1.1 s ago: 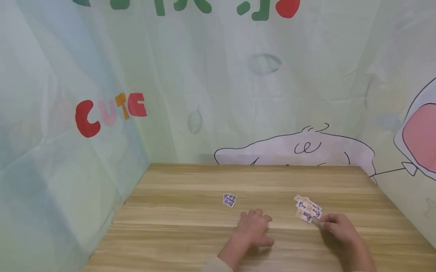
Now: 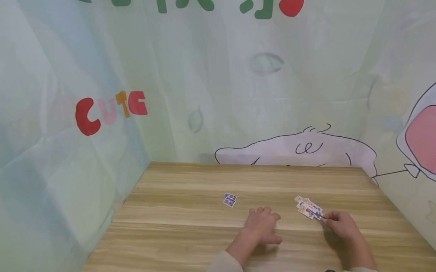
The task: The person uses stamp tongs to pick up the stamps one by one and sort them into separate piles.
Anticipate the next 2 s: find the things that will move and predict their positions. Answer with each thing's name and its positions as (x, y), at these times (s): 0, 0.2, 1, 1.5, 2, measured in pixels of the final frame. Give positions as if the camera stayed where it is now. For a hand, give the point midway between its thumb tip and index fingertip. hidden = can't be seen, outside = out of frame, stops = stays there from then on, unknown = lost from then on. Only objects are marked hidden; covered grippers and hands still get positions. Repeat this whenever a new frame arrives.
metal stamp tongs: (320, 217) (323, 218) (323, 224) (317, 226) (307, 227)
left hand: (271, 227) (271, 227) (262, 229) (253, 230) (240, 229)
right hand: (315, 218) (318, 220) (318, 229) (312, 230) (303, 234)

